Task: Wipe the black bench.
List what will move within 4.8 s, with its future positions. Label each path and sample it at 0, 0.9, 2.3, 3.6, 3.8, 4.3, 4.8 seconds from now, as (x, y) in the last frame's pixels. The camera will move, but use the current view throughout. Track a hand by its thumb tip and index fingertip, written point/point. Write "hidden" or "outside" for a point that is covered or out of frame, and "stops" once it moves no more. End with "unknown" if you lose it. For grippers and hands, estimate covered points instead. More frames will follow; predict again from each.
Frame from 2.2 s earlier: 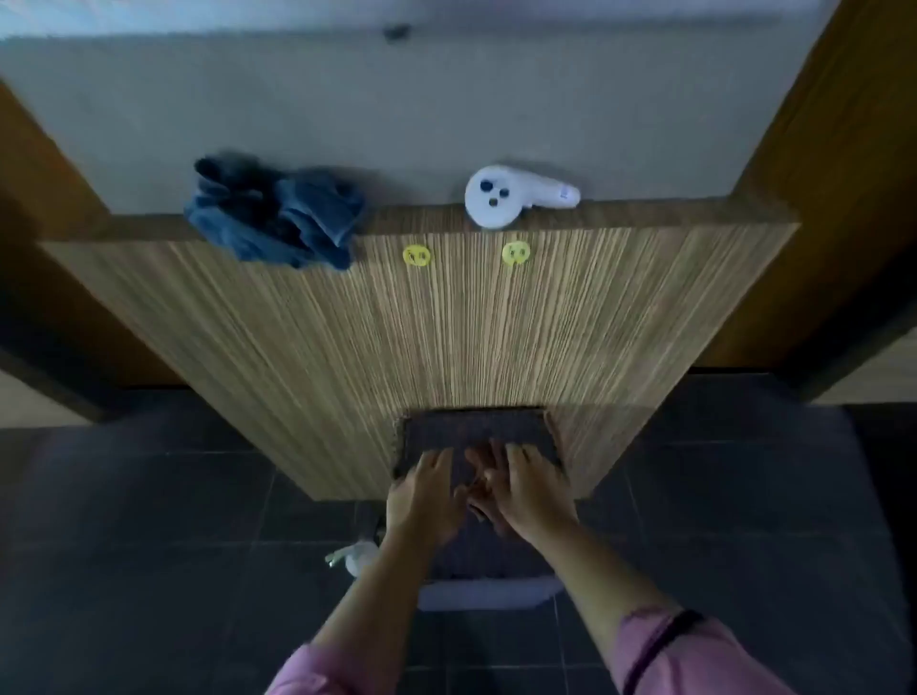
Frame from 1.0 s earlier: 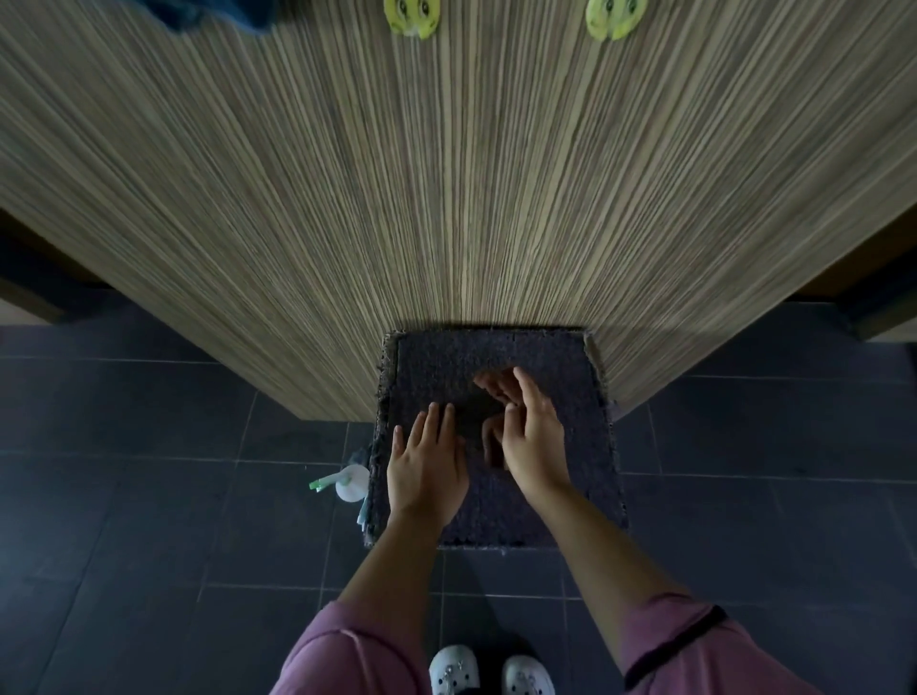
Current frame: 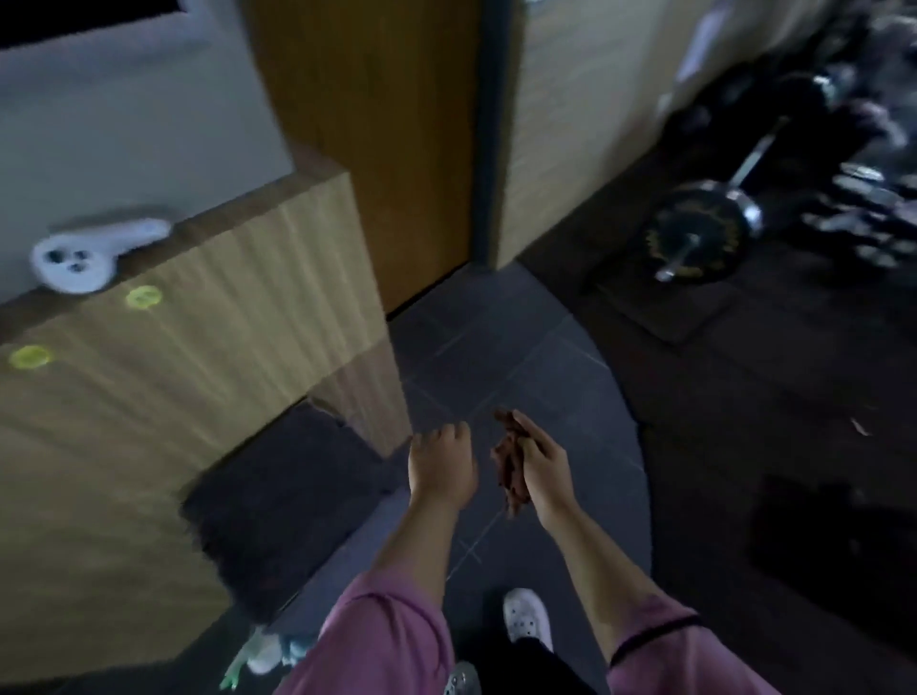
brown rag: (510, 460) outside outside outside outside outside outside
left hand: (467, 448)/(460, 433) outside outside outside outside outside outside
right hand: (526, 446)/(506, 421) outside outside outside outside outside outside

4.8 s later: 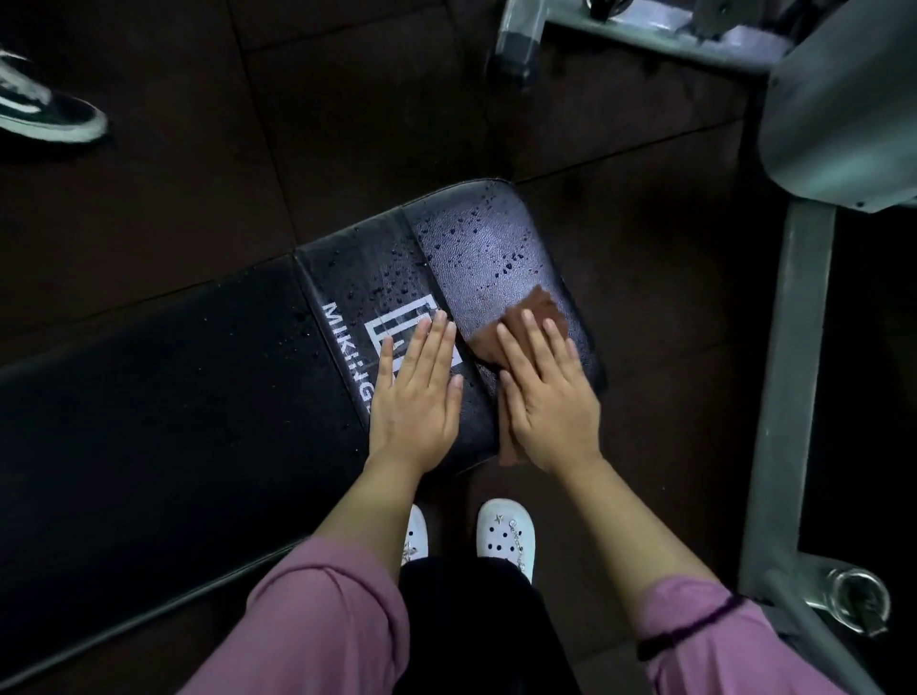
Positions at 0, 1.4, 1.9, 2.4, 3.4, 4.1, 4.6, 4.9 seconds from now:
brown rag: (523, 348) (528, 323) (486, 278) (474, 219) (448, 218) (409, 220) (373, 256) (338, 255)
left hand: (452, 374)/(442, 325) (451, 366)/(439, 319) (415, 284)/(383, 235) (415, 287)/(385, 238) (414, 289)/(385, 239) (368, 286)/(338, 241) (294, 311)/(263, 263) (284, 311)/(259, 264)
right hand: (511, 370)/(510, 326) (520, 323)/(526, 287) (462, 295)/(462, 250) (468, 211)/(470, 178) (432, 224)/(425, 193) (427, 245)/(414, 199) (351, 274)/(345, 230) (308, 267)/(302, 230)

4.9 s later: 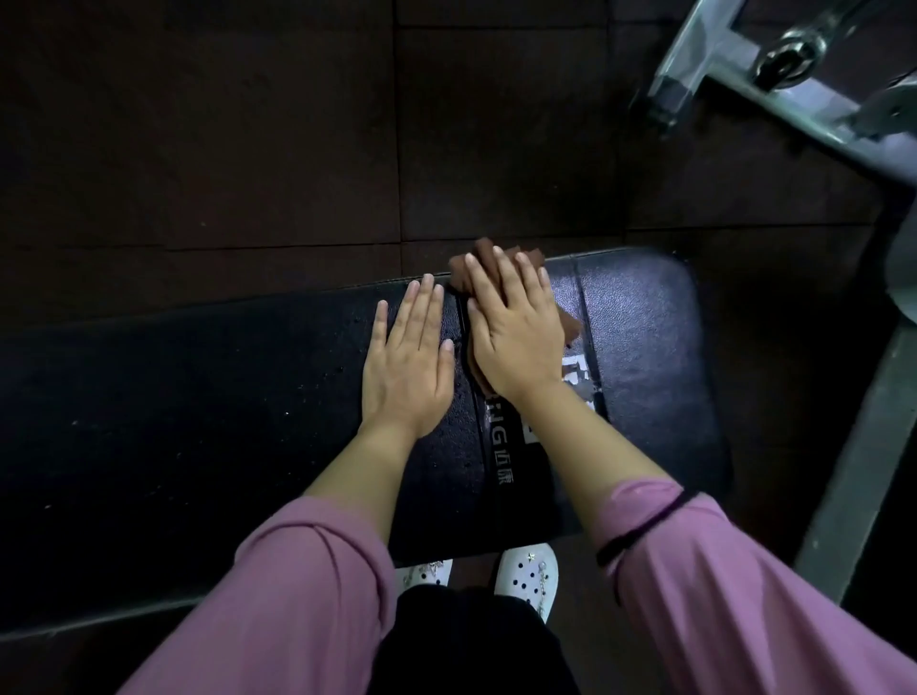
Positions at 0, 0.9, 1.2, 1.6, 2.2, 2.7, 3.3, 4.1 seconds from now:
brown rag: (504, 294) (565, 308) (502, 300) (543, 293) (547, 414) (532, 409) (535, 423) (531, 473)
left hand: (443, 337)/(429, 284) (443, 339)/(429, 287) (444, 340)/(430, 287) (445, 340)/(430, 286) (458, 417)/(445, 360) (454, 445)/(446, 389) (451, 446)/(446, 391) (433, 467)/(426, 409)
right hand: (475, 299)/(474, 258) (550, 326)/(556, 282) (476, 306)/(477, 263) (522, 288)/(527, 252) (522, 436)/(528, 389) (496, 424)/(511, 378) (506, 442)/(520, 393) (515, 507)/(509, 452)

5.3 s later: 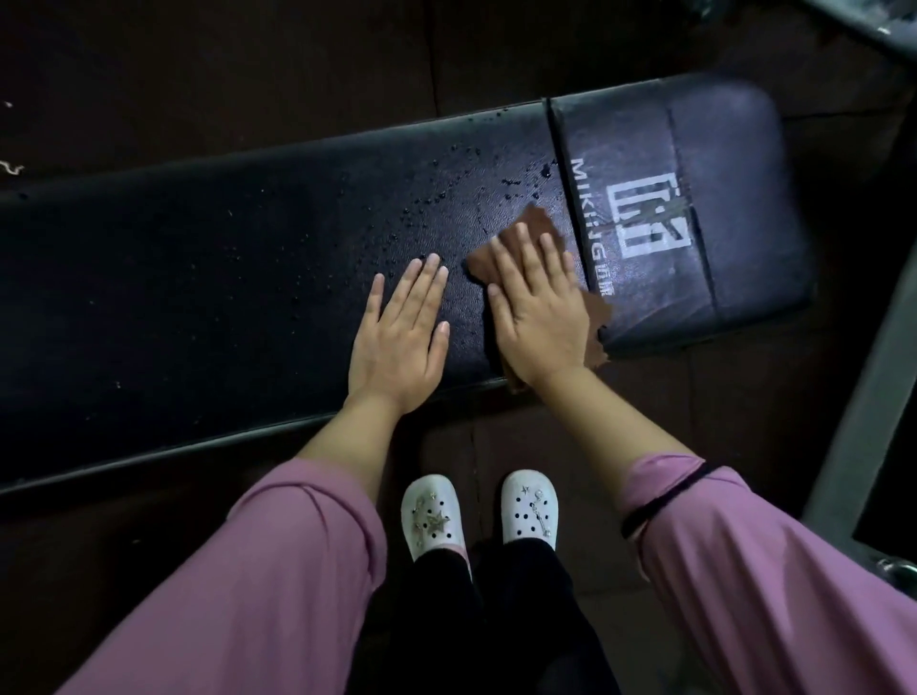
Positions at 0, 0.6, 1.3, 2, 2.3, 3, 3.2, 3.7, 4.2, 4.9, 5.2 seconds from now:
brown rag: (530, 278) (521, 273) (490, 290) (494, 235) (466, 182) (474, 149) (509, 164) (499, 145) (450, 261) (379, 322) (436, 309)
left hand: (441, 322)/(433, 269) (439, 321)/(429, 267) (435, 319)/(426, 267) (400, 217)/(378, 161) (397, 218)/(377, 165) (398, 220)/(379, 167) (398, 217)/(378, 165) (397, 218)/(380, 166) (371, 283)/(345, 230) (312, 340)/(292, 288) (309, 342)/(293, 289)
right hand: (497, 283)/(502, 240) (492, 282)/(499, 236) (468, 307)/(465, 260) (464, 241)/(463, 195) (438, 182)/(434, 145) (448, 126)/(450, 99) (485, 163)/(496, 128) (490, 127)/(497, 99) (438, 255)/(431, 214) (349, 336)/(337, 297) (416, 312)/(404, 273)

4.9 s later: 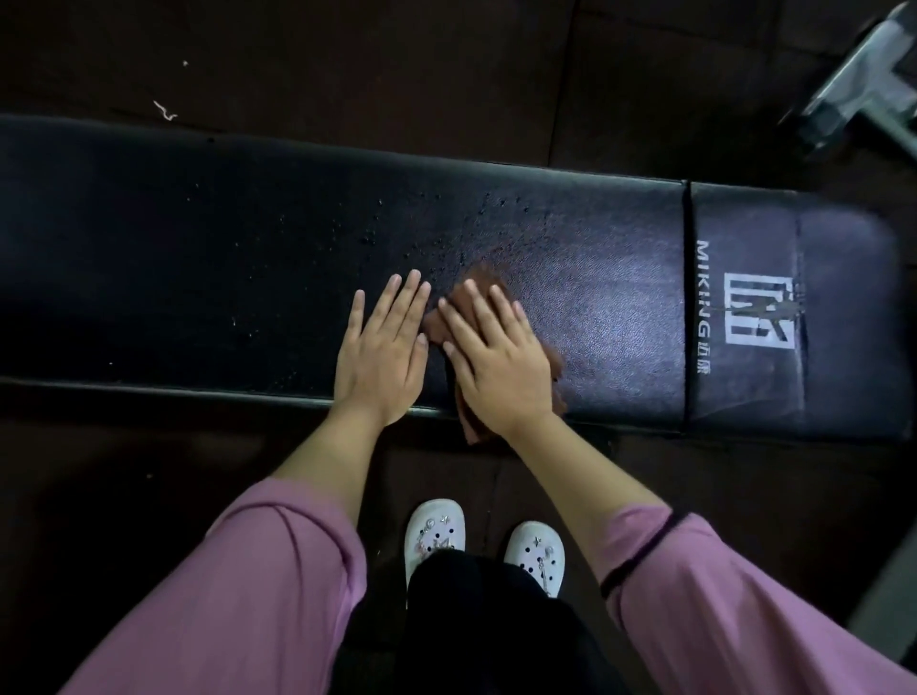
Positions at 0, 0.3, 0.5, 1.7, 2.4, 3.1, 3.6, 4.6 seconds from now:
brown rag: (484, 335) (539, 339) (505, 307) (524, 324) (470, 230) (526, 205) (502, 186) (475, 234)
left hand: (419, 334)/(416, 283) (417, 335)/(416, 284) (419, 334)/(418, 284) (415, 317)/(405, 263) (411, 254)/(398, 201) (397, 236)/(376, 185) (391, 236)/(377, 188) (373, 249)/(353, 203)
right hand: (454, 340)/(451, 302) (521, 337)/(518, 298) (478, 300)/(485, 263) (512, 320)/(511, 286) (440, 247)/(445, 203) (508, 213)/(522, 178) (498, 181)/(504, 150) (476, 256)/(469, 205)

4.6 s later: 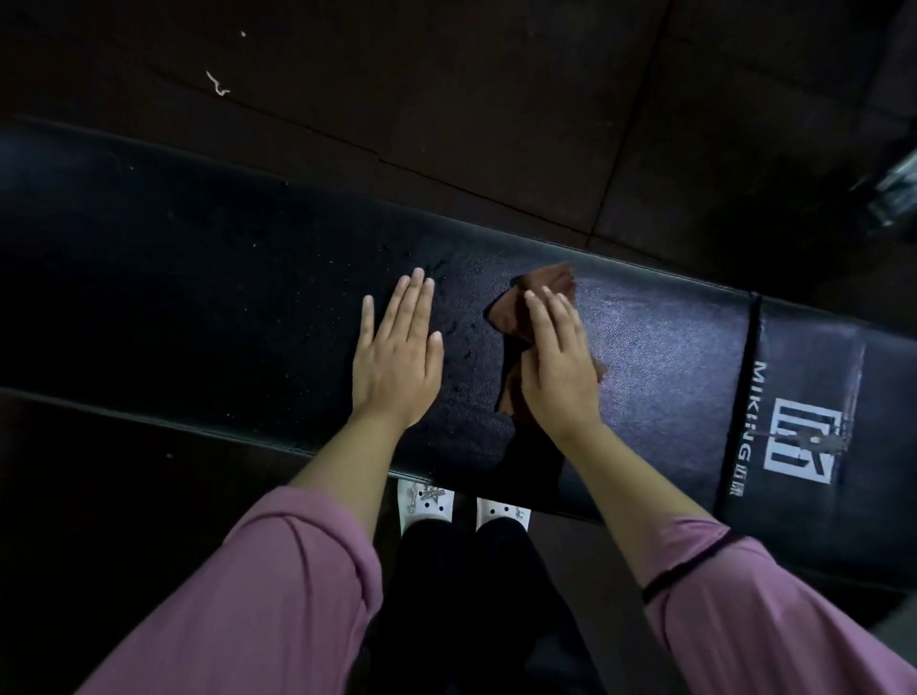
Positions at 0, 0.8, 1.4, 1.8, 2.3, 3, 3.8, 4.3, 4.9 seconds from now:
brown rag: (536, 324) (395, 287) (441, 313) (442, 240) (372, 249) (399, 331) (332, 362) (377, 355) (378, 360)
left hand: (434, 331)/(420, 278) (348, 339)/(310, 289) (347, 340)/(309, 288) (346, 339)/(310, 289) (347, 340)/(310, 289) (312, 358)/(294, 304) (248, 384)/(249, 325) stops
right hand: (533, 346)/(534, 293) (376, 308)/(354, 277) (420, 330)/(413, 290) (432, 228)/(433, 195) (356, 261)/(337, 223) (385, 346)/(376, 309) (308, 373)/(315, 330) (351, 361)/(366, 318) (359, 362)/(382, 322)

